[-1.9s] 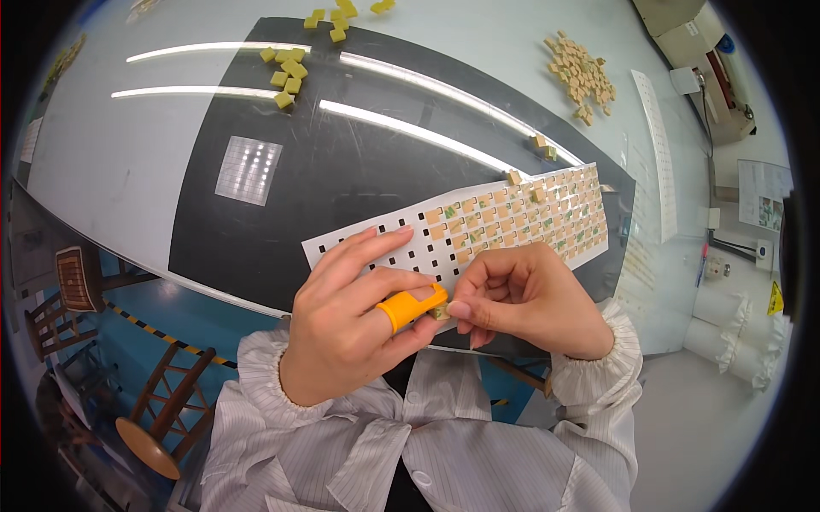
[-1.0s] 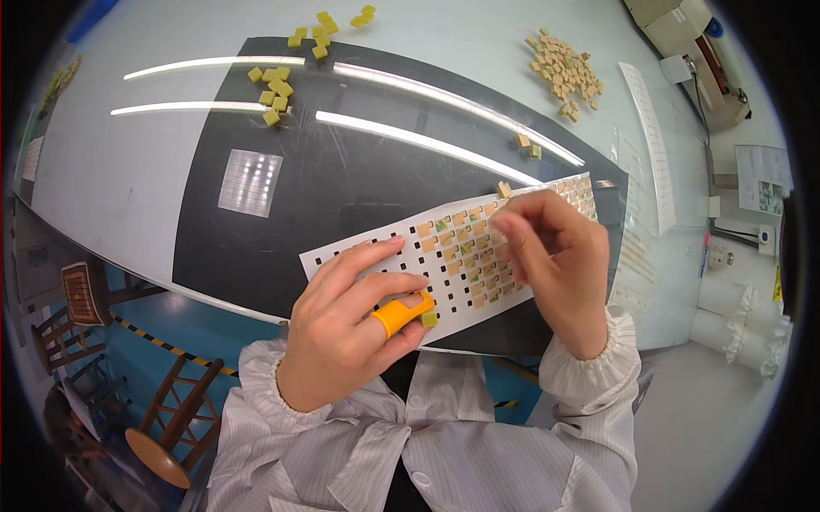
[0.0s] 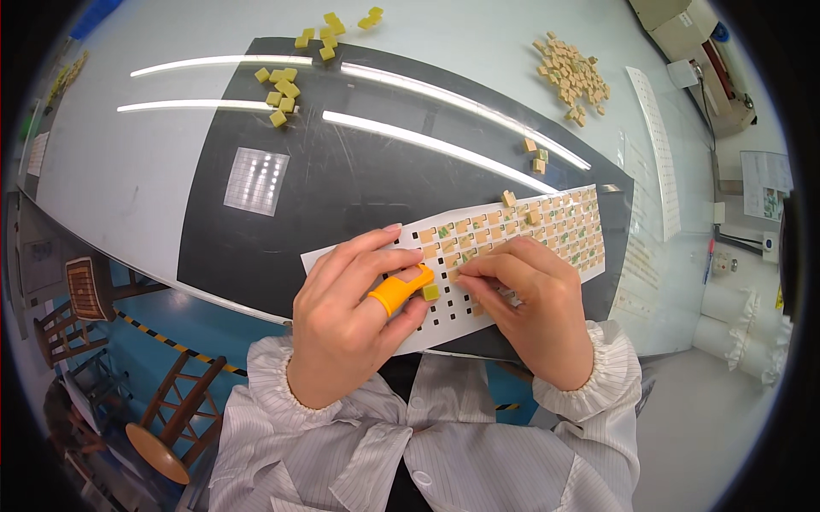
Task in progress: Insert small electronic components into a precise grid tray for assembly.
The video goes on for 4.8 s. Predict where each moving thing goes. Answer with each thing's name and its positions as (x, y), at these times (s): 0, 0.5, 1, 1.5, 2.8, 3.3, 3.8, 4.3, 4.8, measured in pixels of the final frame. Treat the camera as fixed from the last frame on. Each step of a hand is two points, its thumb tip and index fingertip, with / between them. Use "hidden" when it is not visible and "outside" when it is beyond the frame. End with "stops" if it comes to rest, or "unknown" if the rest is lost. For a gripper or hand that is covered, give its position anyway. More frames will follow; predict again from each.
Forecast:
left hand: (409, 297)/(412, 272) (411, 297)/(412, 278) (408, 298)/(409, 278) (410, 300)/(411, 280) (418, 312)/(413, 290) (415, 310)/(416, 288) stops
right hand: (466, 287)/(474, 276) (472, 283)/(472, 270) (469, 280)/(470, 270) (466, 285)/(474, 276) (448, 298)/(457, 303) (446, 305)/(452, 307) (444, 301)/(452, 307) (442, 302)/(452, 307) (435, 307)/(451, 298)

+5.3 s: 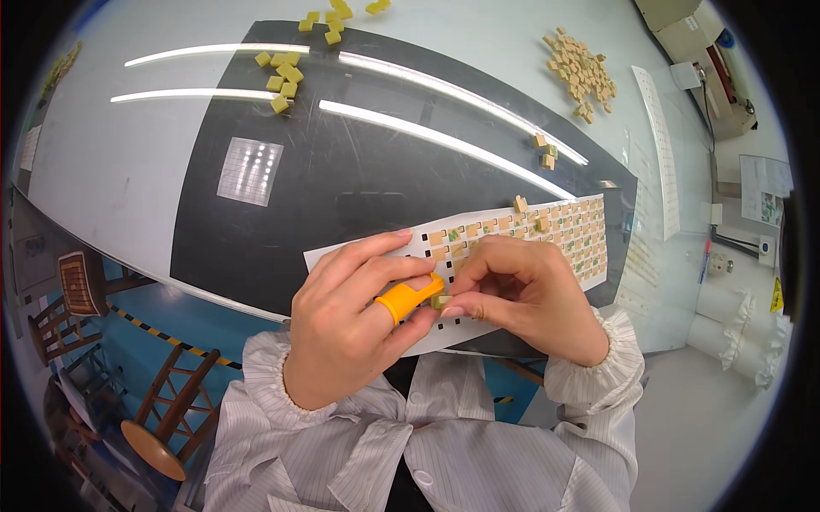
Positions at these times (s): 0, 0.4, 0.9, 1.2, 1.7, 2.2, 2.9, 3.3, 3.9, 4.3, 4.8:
right hand: (448, 311)/(461, 298) (463, 284)/(478, 278) (472, 275)/(477, 262) (472, 276)/(479, 265) (472, 273)/(482, 264) (455, 299)/(464, 305) (453, 299)/(460, 305) (452, 300)/(458, 302) (451, 301)/(459, 303) (442, 310)/(466, 307) (457, 311)/(478, 305)

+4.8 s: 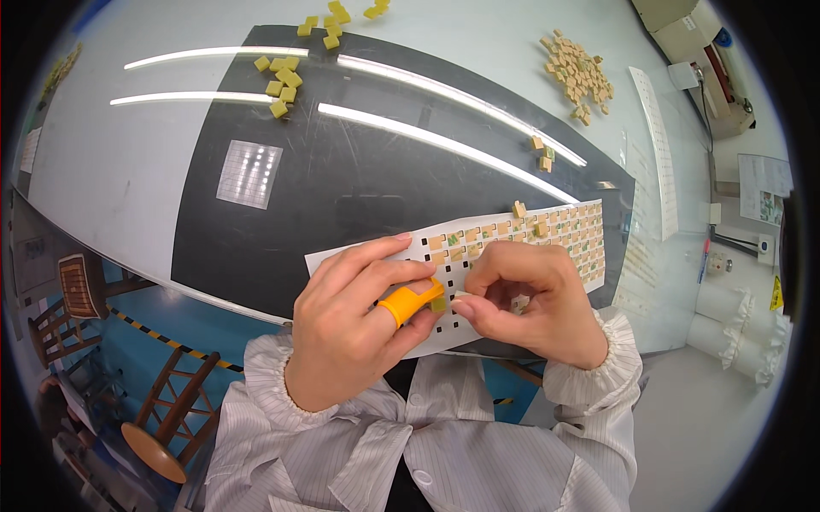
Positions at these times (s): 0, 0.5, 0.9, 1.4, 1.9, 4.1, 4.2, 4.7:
right hand: (455, 313)/(476, 307) (468, 281)/(473, 268) (485, 249)/(480, 224) (504, 221)/(508, 200) (453, 270)/(457, 256) (449, 300)/(454, 306) (448, 300)/(455, 306) (440, 303)/(458, 300)

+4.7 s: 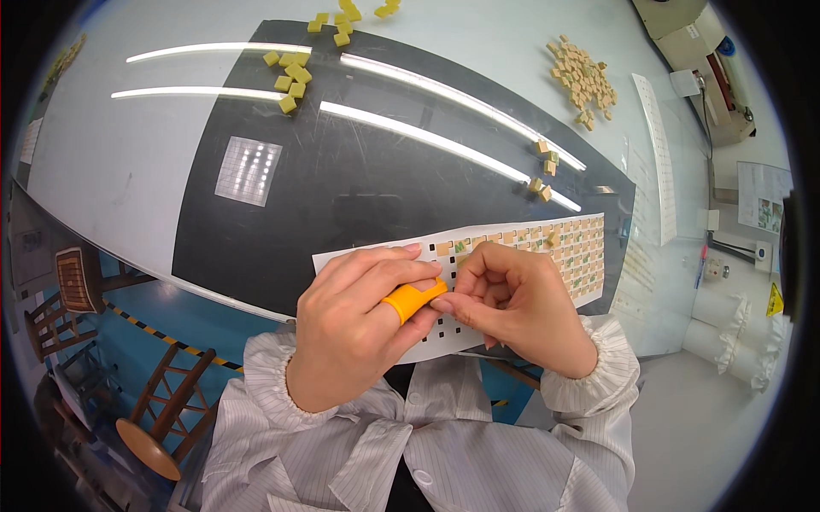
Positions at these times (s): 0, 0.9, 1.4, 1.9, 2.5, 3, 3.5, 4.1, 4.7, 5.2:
right hand: (444, 302)/(462, 300) (459, 270)/(469, 253) (456, 260)/(466, 246) (458, 295)/(466, 296) (456, 301)/(462, 304) (455, 301)/(462, 304) (456, 302)/(462, 306) (454, 301)/(460, 304) (439, 308)/(461, 297) (493, 236)/(499, 242)

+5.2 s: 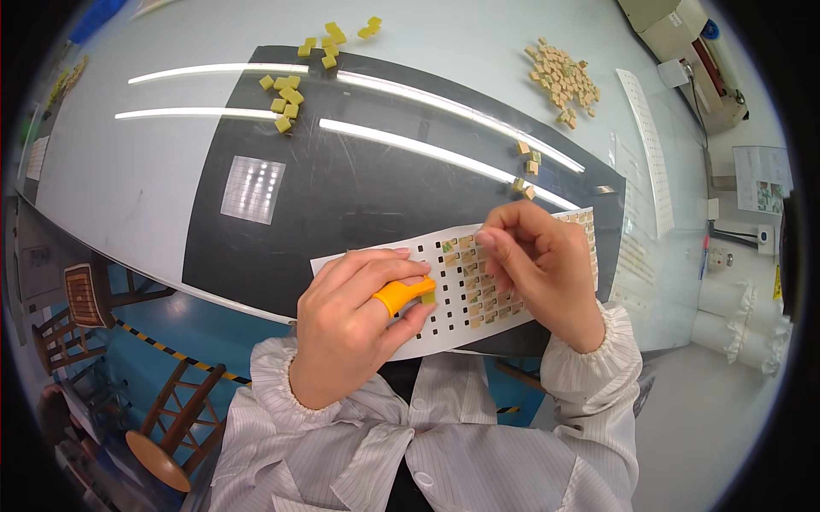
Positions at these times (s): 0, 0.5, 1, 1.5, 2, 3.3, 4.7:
stack of small yellow cubes: hidden hidden hidden (309, 109) (301, 102) (316, 126) (306, 131)
left hand: (420, 305)/(418, 284) (419, 298)/(414, 273) (418, 296)/(415, 270) (440, 300)/(432, 275) stops
right hand: (478, 237)/(485, 242) (452, 256)/(455, 236) (461, 247)/(461, 230) (330, 101)/(319, 82) (314, 97)/(311, 81) (334, 128)/(314, 123) (321, 136)/(298, 128)

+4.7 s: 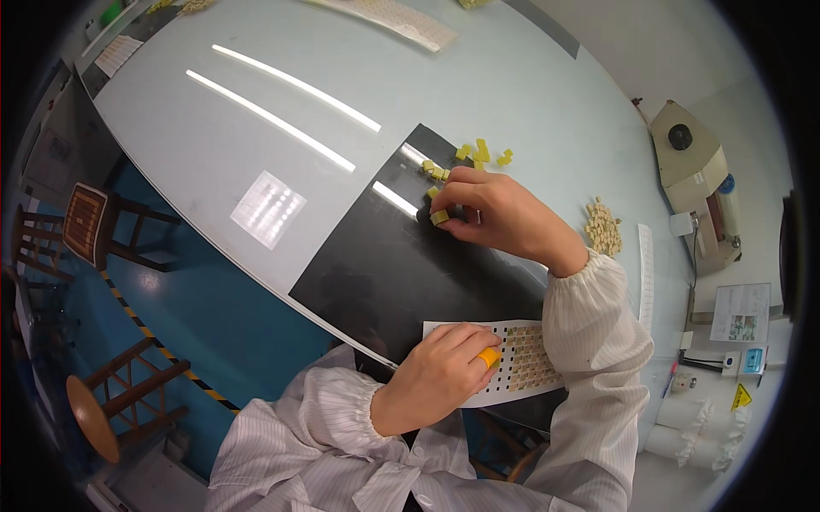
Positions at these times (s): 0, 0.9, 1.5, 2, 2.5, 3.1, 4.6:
stack of small yellow cubes: (441, 216) (496, 358) (492, 361) (495, 361) (488, 363) (491, 370) (489, 372)
left hand: (487, 371)/(490, 355) (475, 367)/(489, 335) (475, 370)/(485, 337) (481, 375)/(491, 335) (476, 372)/(483, 353) stops
right hand: (449, 224)/(437, 211) (499, 370)/(499, 353) (497, 372)/(496, 355) (507, 369)/(510, 350) (519, 344)/(522, 334) (507, 338)/(514, 332) (503, 372)/(505, 372)

